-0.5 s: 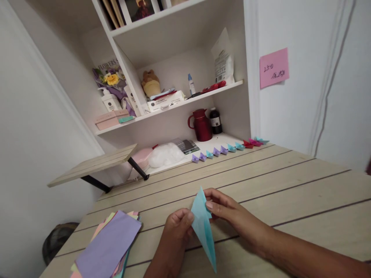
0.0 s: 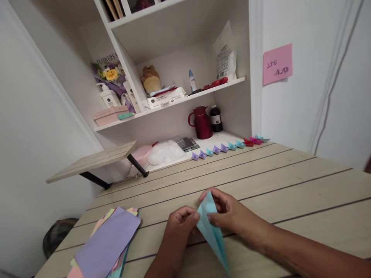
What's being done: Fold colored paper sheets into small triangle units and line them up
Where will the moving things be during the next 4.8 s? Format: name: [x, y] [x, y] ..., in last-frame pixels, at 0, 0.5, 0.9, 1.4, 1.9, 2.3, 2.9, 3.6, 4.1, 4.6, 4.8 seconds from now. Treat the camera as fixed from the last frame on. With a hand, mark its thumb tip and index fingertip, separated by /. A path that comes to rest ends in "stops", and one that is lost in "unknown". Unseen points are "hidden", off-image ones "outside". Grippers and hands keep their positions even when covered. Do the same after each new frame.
light blue folded paper: [211, 225] [214, 221] [213, 225] [210, 224] [211, 226] [212, 235] [213, 226] [215, 229] [213, 231] [216, 223] [214, 219]
left hand: [200, 213]/[200, 223] [192, 214]/[194, 208] [201, 226]/[201, 218] [198, 227]/[201, 215] [196, 227]/[199, 216] [197, 229]/[200, 217] [198, 228]/[200, 223] [197, 227]/[203, 222] [199, 231]/[204, 227] [199, 228]/[207, 226] [199, 226]/[206, 226]
right hand: [208, 222]/[205, 205] [225, 212]/[216, 205] [214, 214]/[213, 211] [214, 216]/[209, 213] [217, 222]/[202, 218] [210, 230]/[208, 218] [214, 220]/[203, 214] [220, 216]/[197, 206] [205, 216]/[205, 219] [218, 212]/[211, 209] [213, 209]/[215, 208]

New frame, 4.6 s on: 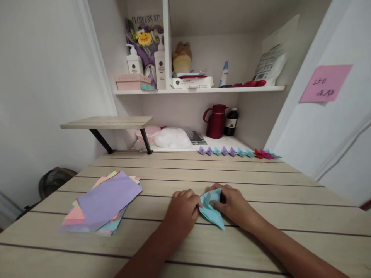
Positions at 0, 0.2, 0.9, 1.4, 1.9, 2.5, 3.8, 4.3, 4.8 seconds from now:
light blue folded paper: [212, 210] [210, 207] [205, 211] [205, 213] [206, 217] [204, 212] [206, 204] [207, 208] [205, 225]
left hand: [195, 210]/[203, 210] [195, 209]/[202, 211] [188, 206]/[196, 206] [196, 210]/[197, 205] [194, 214]/[195, 210] [192, 200]/[198, 197] [195, 206]/[196, 204] [195, 207]/[199, 209] [193, 207]/[200, 212]
right hand: [216, 202]/[209, 198] [210, 199]/[212, 199] [215, 206]/[215, 205] [215, 208]/[213, 205] [216, 210]/[208, 205] [210, 199]/[211, 202] [211, 207]/[211, 206] [211, 206]/[202, 202] [205, 211]/[205, 212]

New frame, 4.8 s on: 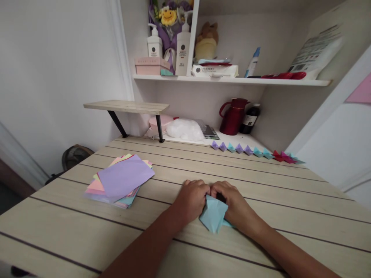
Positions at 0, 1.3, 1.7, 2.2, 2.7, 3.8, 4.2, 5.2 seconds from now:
light blue folded paper: [213, 214] [226, 205] [219, 202] [222, 201] [222, 203] [223, 201] [221, 202] [215, 215]
left hand: [203, 196]/[209, 201] [212, 198]/[222, 195] [200, 188]/[210, 185] [206, 199]/[215, 197] [208, 201]/[217, 199] [204, 201]/[220, 200] [205, 200]/[220, 201] [212, 211]/[212, 198]
right hand: [214, 201]/[215, 202] [235, 200]/[221, 178] [227, 197]/[220, 196] [240, 206]/[223, 195] [231, 202]/[227, 203] [232, 190]/[230, 183] [226, 193]/[224, 188] [219, 209]/[221, 204]

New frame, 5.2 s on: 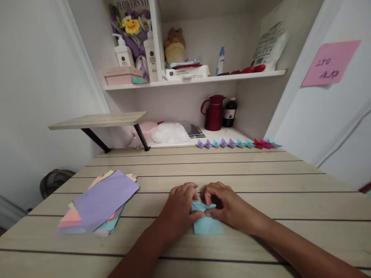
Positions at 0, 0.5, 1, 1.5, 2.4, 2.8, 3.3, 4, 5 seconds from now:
light blue folded paper: [205, 220] [197, 191] [204, 192] [201, 193] [199, 195] [202, 192] [199, 201] [198, 199] [207, 197]
left hand: [202, 216]/[200, 202] [193, 189]/[187, 194] [193, 195]/[193, 194] [194, 199]/[196, 181] [193, 200]/[197, 197] [190, 191]/[193, 197] [190, 197]/[191, 202] [194, 202]/[195, 200] [194, 203]/[202, 206]
right hand: [208, 213]/[210, 206] [202, 200]/[198, 183] [205, 192]/[209, 195] [214, 191]/[206, 195] [209, 193]/[203, 194] [204, 199]/[200, 187] [212, 201]/[204, 204] [204, 196]/[207, 201] [213, 188]/[213, 185]

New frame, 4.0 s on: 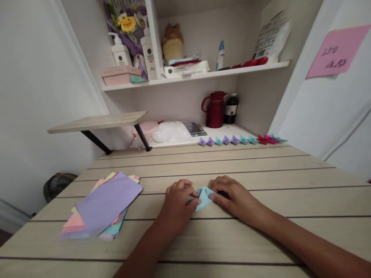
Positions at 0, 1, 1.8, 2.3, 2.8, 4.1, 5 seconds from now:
light blue folded paper: [203, 198] [213, 197] [209, 196] [208, 197] [206, 196] [216, 176] [213, 191]
left hand: [199, 202]/[200, 200] [200, 203]/[207, 206] [195, 203]/[211, 200] [191, 206]/[208, 195] [200, 200]/[202, 182] [204, 174]/[196, 171] [212, 186]/[211, 190]
right hand: [210, 195]/[213, 200] [218, 186]/[218, 184] [211, 190]/[210, 183] [217, 190]/[212, 190] [215, 201]/[204, 193] [220, 181]/[220, 181] [214, 196]/[214, 194]

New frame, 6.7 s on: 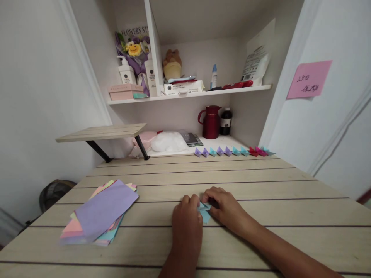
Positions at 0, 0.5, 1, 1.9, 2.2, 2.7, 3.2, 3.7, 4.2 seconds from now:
light blue folded paper: [204, 212] [202, 214] [204, 214] [203, 214] [204, 213] [203, 214] [203, 214] [200, 204] [200, 200]
left hand: [192, 215]/[200, 209] [195, 220]/[198, 211] [195, 213]/[197, 214] [194, 209]/[194, 214] [194, 211]/[193, 214] [197, 213]/[193, 206] [199, 215]/[196, 206] [199, 199]/[199, 200] [196, 202]/[203, 208]
right hand: [215, 209]/[206, 206] [213, 219]/[206, 215] [213, 220]/[204, 214] [206, 203]/[207, 209] [205, 204]/[207, 205] [206, 206]/[199, 203] [201, 206]/[203, 206] [202, 199]/[205, 197] [208, 202]/[196, 183]

